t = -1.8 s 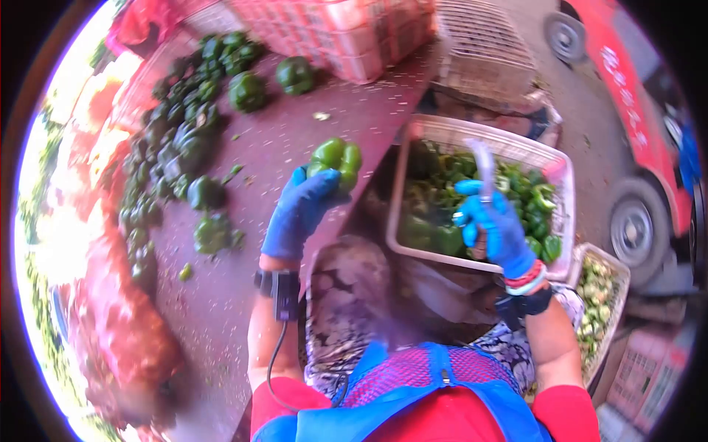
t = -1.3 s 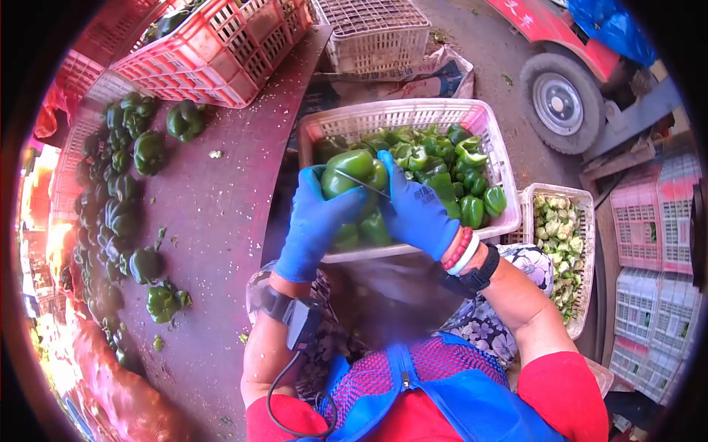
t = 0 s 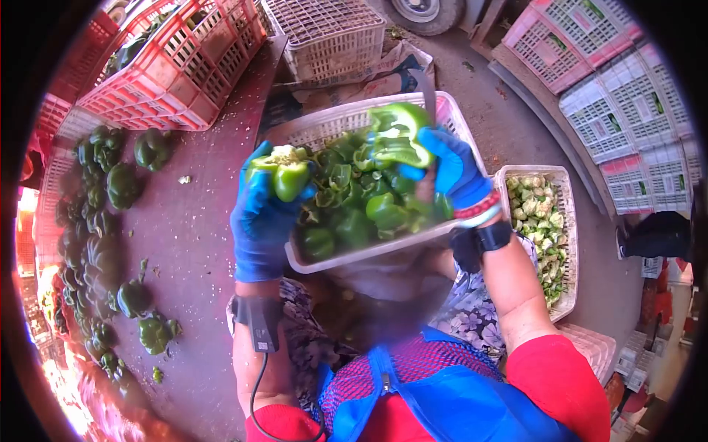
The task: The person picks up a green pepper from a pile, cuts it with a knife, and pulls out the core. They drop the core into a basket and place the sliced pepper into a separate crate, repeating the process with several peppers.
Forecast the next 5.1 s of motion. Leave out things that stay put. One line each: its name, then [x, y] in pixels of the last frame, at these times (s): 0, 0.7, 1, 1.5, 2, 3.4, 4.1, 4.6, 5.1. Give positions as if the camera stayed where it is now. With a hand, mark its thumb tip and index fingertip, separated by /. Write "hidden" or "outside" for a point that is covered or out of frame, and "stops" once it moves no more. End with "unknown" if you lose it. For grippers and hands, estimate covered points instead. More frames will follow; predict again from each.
curved knife: [428, 110] [366, 165] [359, 178] [377, 166] [382, 158] [425, 155] [348, 161] [365, 166] [387, 160]
green bell pepper: [283, 173] [339, 174] [348, 203] [344, 201] [345, 190] hidden hidden hidden hidden
green bell pepper: [155, 334] [155, 334] [155, 334] [155, 334] [155, 334] [153, 334] [309, 188] [351, 163] [321, 171]
left hand: [251, 175]/[275, 147] [343, 183]/[329, 151] [348, 203]/[330, 188] [335, 190]/[339, 198] [329, 171]/[323, 187] [150, 334]/[143, 334] [296, 193]/[296, 173] [354, 180]/[337, 155] [314, 184]/[304, 156]
right hand: [421, 133]/[394, 125] [341, 205]/[345, 165] [367, 218]/[354, 184] [358, 199]/[338, 179] [358, 179]/[343, 175] [422, 124]/[405, 126] [337, 203]/[330, 159] [384, 187]/[390, 131] [371, 197]/[369, 143]

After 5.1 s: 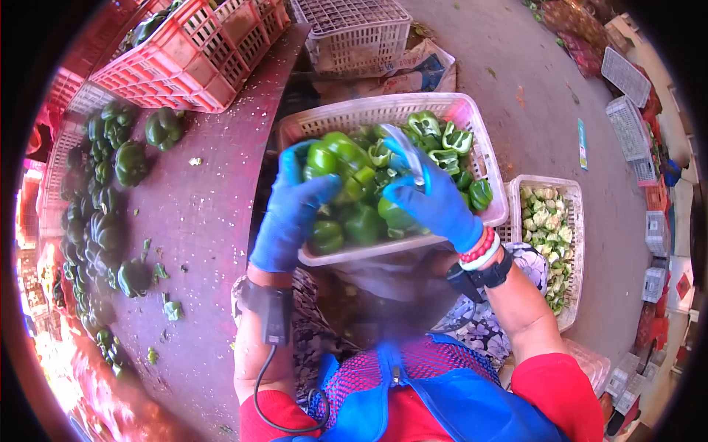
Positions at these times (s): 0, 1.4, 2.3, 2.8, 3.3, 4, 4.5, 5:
curved knife: [409, 160] [393, 149] [423, 158] [450, 177] [401, 151] [393, 146] [402, 144] [384, 152]
green bell pepper: [341, 166] [358, 153] [399, 172] [360, 159] [390, 173] [361, 174] [369, 175] [368, 178]
left hand: [333, 178]/[323, 148] [357, 167]/[346, 144] [368, 177]/[370, 171] [338, 133]/[359, 145] [396, 198]/[398, 181] [379, 190]/[373, 176] [385, 187]/[376, 174] [386, 188]/[368, 162]
right hand: [390, 196]/[392, 141] [371, 179]/[374, 156] [386, 173]/[375, 174] [444, 192]/[451, 169] [385, 179]/[380, 174] [375, 163]/[384, 159] [380, 168]/[385, 131] [380, 168]/[382, 165]

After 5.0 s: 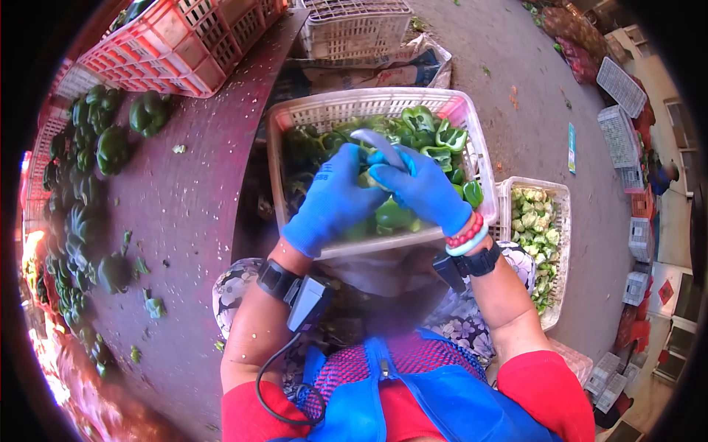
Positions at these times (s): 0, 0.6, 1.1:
curved knife: [384, 148] [388, 142] [368, 167]
right hand: [379, 165]/[380, 162] [369, 169]/[368, 151] [367, 174]/[379, 162]

